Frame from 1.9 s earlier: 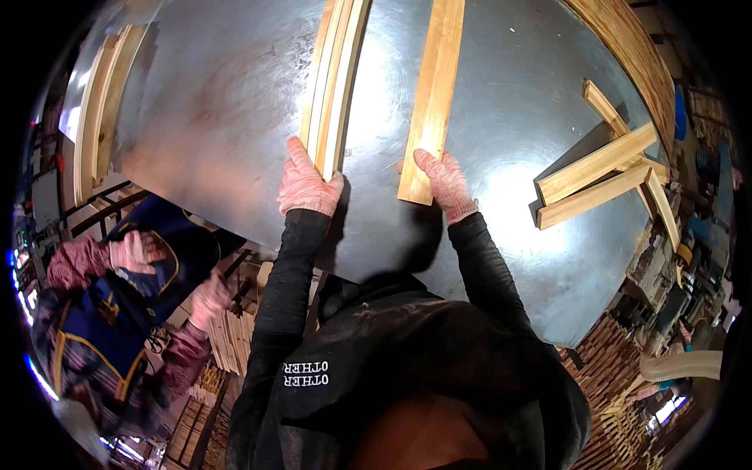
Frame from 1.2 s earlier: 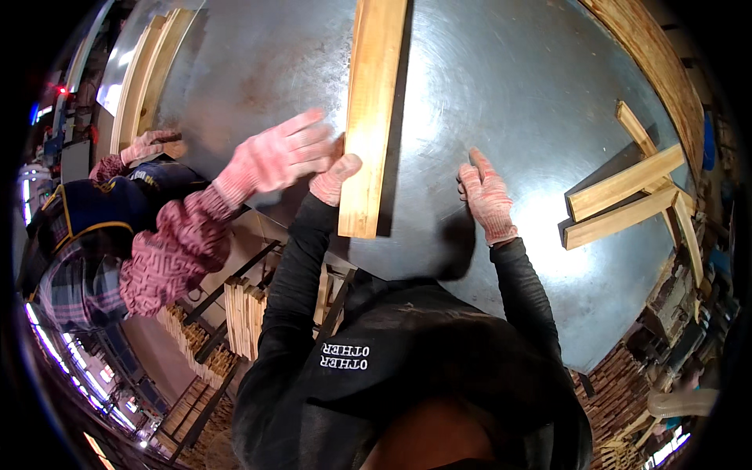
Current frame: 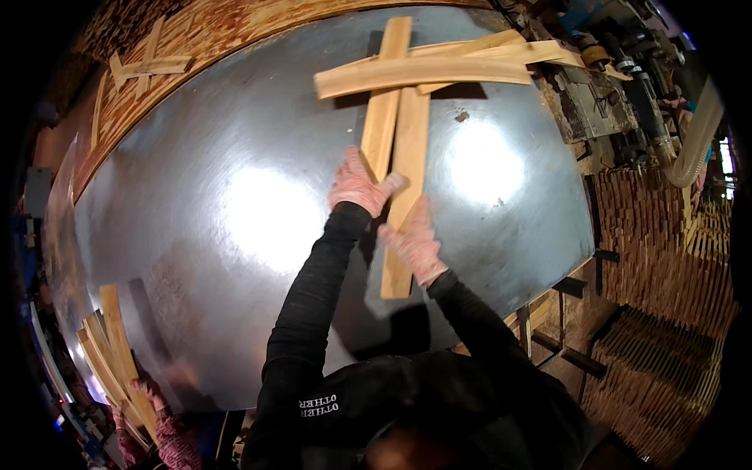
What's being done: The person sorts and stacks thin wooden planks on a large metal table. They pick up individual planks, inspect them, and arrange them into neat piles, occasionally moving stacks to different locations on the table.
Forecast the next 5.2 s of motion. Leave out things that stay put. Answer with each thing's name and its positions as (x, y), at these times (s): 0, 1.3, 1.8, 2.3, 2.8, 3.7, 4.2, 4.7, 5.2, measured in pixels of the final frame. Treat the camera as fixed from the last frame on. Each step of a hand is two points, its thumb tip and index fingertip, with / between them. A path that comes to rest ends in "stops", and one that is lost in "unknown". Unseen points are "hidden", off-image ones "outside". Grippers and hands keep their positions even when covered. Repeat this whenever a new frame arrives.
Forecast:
light wooden plank: (383, 112) (237, 265) (219, 325) (220, 335) (199, 318) (155, 320) (155, 330) (170, 344) (170, 344)
light wooden plank: (408, 188) (289, 288) (263, 302) (241, 281) (206, 307) (160, 318) (164, 329) (180, 329) (180, 329)
light wooden plank: (421, 73) (421, 73) (291, 217) (276, 261) (260, 296) (206, 313) stops
bundle of pale wooden planks: hidden hidden hidden hidden hidden (418, 158) (432, 171) (324, 254) (289, 267)
left hand: (400, 181)/(346, 153) (283, 281)/(278, 272) (245, 349)/(272, 325) (248, 353)/(255, 343) (244, 354)/(226, 351) (213, 364)/(209, 359) (211, 339)/(209, 340) (335, 285)/(339, 271) (311, 288)/(306, 281)
right hand: (383, 233)/(424, 198) (343, 264)/(346, 222) (305, 282)/(312, 236) (302, 318)/(295, 270) (278, 308)/(266, 307) (431, 175)/(481, 164) (431, 224)/(462, 177) (354, 265)/(334, 269) (300, 277)/(293, 248)

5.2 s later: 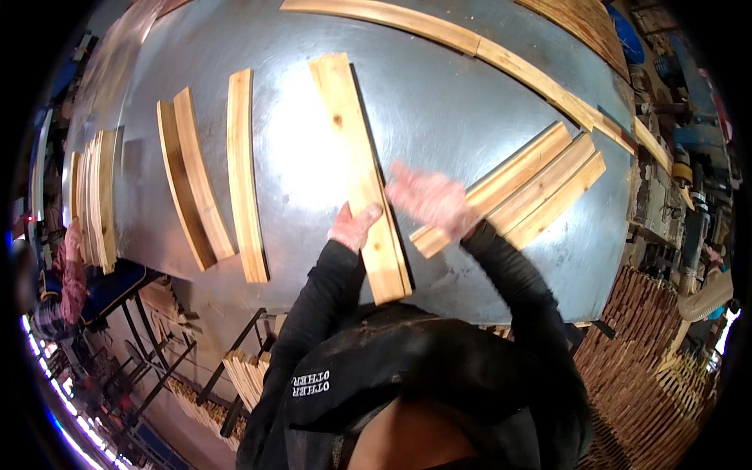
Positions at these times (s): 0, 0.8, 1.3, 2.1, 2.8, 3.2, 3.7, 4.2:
light wooden plank: (180, 188) (180, 188) (180, 188) (180, 188) (180, 188) (180, 188) (193, 173) (187, 187)
light wooden plank: (244, 176) (244, 176) (244, 176) (247, 160) (272, 175) (290, 163) hidden hidden
bundle of pale wooden planks: (364, 176) (284, 144) (261, 167) (220, 222) (243, 197) (186, 226) (209, 199) (205, 186)
long wooden plank: (385, 15) (425, 30) (333, 136) (335, 139) (330, 159) (311, 150) (311, 144) (302, 140)
left hand: (378, 207)/(369, 198) (340, 189)/(325, 188) (334, 186)/(297, 183) (272, 220)/(242, 210) (264, 213)/(263, 203) (310, 212)/(293, 199) (243, 226)/(200, 211) (224, 257)/(213, 264)
right hand: (389, 189)/(389, 160) (508, 91)/(515, 64) (334, 190)/(348, 181) (322, 195)/(355, 138) (339, 191)/(358, 158) (317, 183)/(356, 137) (330, 191)/(363, 151) (325, 206)/(360, 162)

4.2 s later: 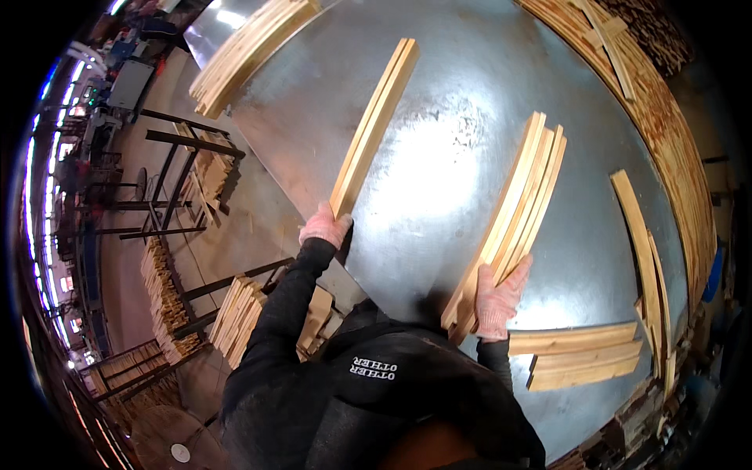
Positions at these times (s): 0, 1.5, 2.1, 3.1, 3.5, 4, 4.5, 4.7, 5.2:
bundle of pale wooden planks: (515, 223) (386, 42) (264, 59) (291, 85) (291, 85) (291, 85) hidden hidden hidden
light wooden plank: (570, 340) (570, 340) (570, 340) (581, 332) (558, 333) (507, 236) (508, 227) (462, 181) (446, 178)
pair of wooden planks: (585, 367) (585, 367) (585, 367) (594, 366) (571, 362) (562, 349) (487, 226) (449, 173) (441, 165)
pair of wooden planks: hidden hidden hidden hidden (608, 191) (608, 191) (608, 191) (591, 186) (559, 213)
left hand: (348, 221)/(328, 214) (386, 133)/(374, 90) (245, 121)/(229, 94) (549, 350)/(569, 306) (514, 345)/(526, 332) (488, 253)/(490, 234) (455, 258)/(460, 255) (424, 232)/(420, 207) (421, 235)/(396, 198)
right hand: (484, 269)/(531, 260) (409, 114)/(393, 118) (439, 201)/(459, 198) (569, 357)/(568, 377) (529, 377)/(535, 361) (505, 357)/(529, 345) (548, 280)/(571, 256) (622, 238)/(651, 221) (594, 274)/(621, 247)

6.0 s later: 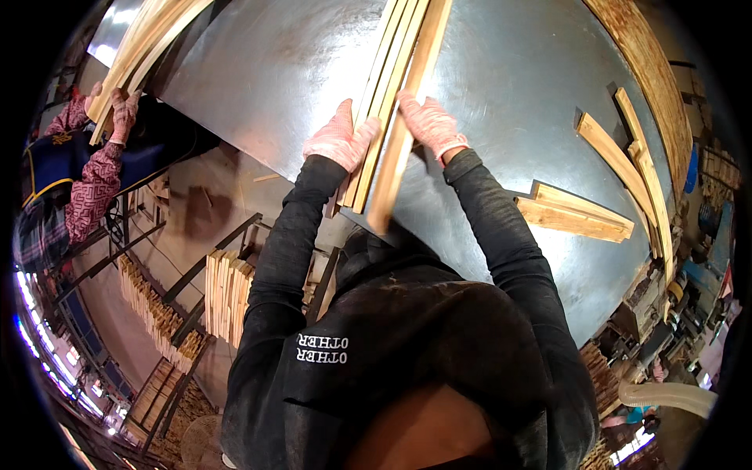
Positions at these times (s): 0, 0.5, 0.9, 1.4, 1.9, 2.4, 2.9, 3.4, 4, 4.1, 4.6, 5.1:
light wooden plank: (382, 100) (380, 69) (385, 59) (375, 78) hidden hidden hidden hidden hidden hidden hidden hidden
pair of wooden planks: (374, 94) (371, 60) (387, 47) (366, 71) hidden hidden hidden hidden hidden hidden hidden hidden
pair of wooden planks: (410, 106) (370, 76) (376, 64) (385, 85) hidden hidden hidden hidden hidden hidden hidden hidden
knotty wooden plank: (570, 221) (564, 215) (542, 204) (534, 152) (464, 126) (399, 86) (375, 103) hidden hidden hidden hidden hidden
light wooden plank: (582, 206) (578, 202) (560, 208) (504, 152) (473, 125) (407, 88) (381, 109) hidden hidden hidden hidden hidden
bunch of long wooden planks: hidden hidden (630, 164) (630, 164) (611, 125) (561, 139) (495, 172) (540, 177) (496, 159) (479, 142) (439, 121) (454, 133)
left hand: (384, 128)/(342, 99) (358, 150)/(332, 113) (347, 131)/(327, 99) (499, 169)/(493, 160) (465, 162)/(450, 145) (401, 149)/(371, 106) (370, 145)/(350, 110) (518, 226)/(518, 209) (378, 132)/(358, 102) (396, 156)/(368, 112) (422, 178)/(416, 157) (381, 174)/(364, 124)
right hand: (396, 94)/(415, 106) (542, 216)/(559, 162) (569, 220)/(577, 183) (557, 123)/(538, 119) (623, 130)/(647, 119) (558, 182)/(592, 143) (511, 229)/(538, 183) (568, 136)/(549, 125) (506, 136)/(491, 125) (476, 119)/(468, 109) (421, 177)/(432, 162) (427, 192)/(447, 174)

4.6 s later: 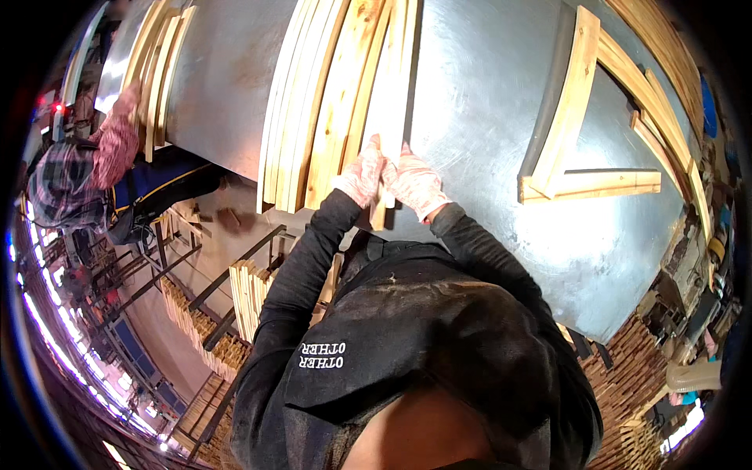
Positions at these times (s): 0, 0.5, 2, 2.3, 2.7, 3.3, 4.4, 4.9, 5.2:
bunch of long wooden planks: (390, 100) (411, 107) hidden hidden hidden hidden hidden hidden hidden
light wooden plank: (570, 103) (570, 103) (399, 92) (382, 105) (319, 102) (427, 72) hidden hidden hidden
light wooden plank: (591, 186) (591, 186) (551, 128) (437, 110) (362, 35) hidden hidden hidden hidden
loose bunch of wooden planks: hidden hidden (634, 80) (634, 80) (634, 80) (634, 80) (638, 79) (619, 149) (619, 149)
left hand: (380, 158)/(376, 140) (350, 163)/(320, 121) (394, 146)/(378, 138) (370, 146)/(369, 134) (305, 119)/(363, 117) (412, 183)/(418, 188) (323, 182)/(304, 148) (340, 185)/(321, 149) (403, 148)/(374, 108)
right hand: (377, 157)/(397, 142) (390, 171)/(416, 151) (546, 95)/(550, 105) (423, 46)/(438, 57) (381, 47)/(367, 61) (421, 38)/(458, 14) (617, 48)/(623, 56) (542, 33)/(562, 17) (515, 16)/(523, 13)

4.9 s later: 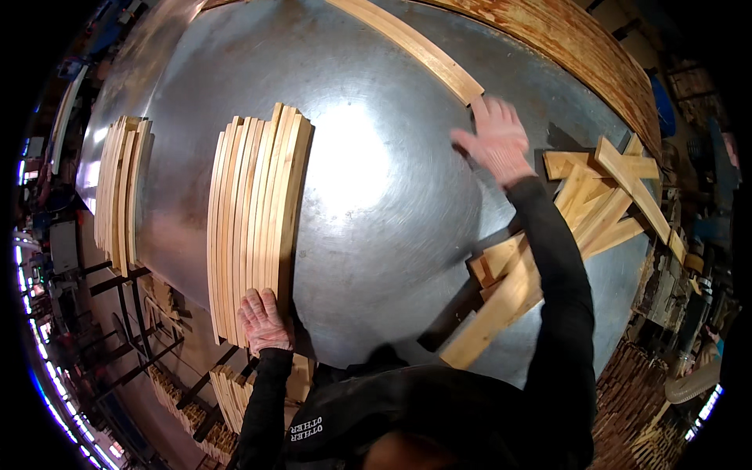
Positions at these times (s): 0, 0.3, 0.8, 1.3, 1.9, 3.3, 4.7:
loose bunch of wooden planks: (552, 253) (552, 253) (552, 260) (549, 281) (549, 279) (563, 212) (552, 257)
long wooden plank: (414, 43) (398, 53) (421, 161) (410, 161) (385, 177) (459, 242) (381, 302)
narrow wooden plank: (493, 311) (493, 311) (493, 332) (502, 352) (494, 366) (517, 414) hidden
left hand: (287, 315)/(263, 289) (325, 299)/(294, 264) (425, 244)/(422, 258) (418, 230)/(381, 205) (396, 253)/(382, 229) (486, 266)/(459, 234) (372, 282)/(412, 290)
right hand: (463, 131)/(485, 102) (433, 118)/(443, 108) (523, 250)/(574, 251) (516, 299)/(563, 291) (518, 297)/(568, 291) (503, 405)/(501, 404) (522, 281)/(562, 285)

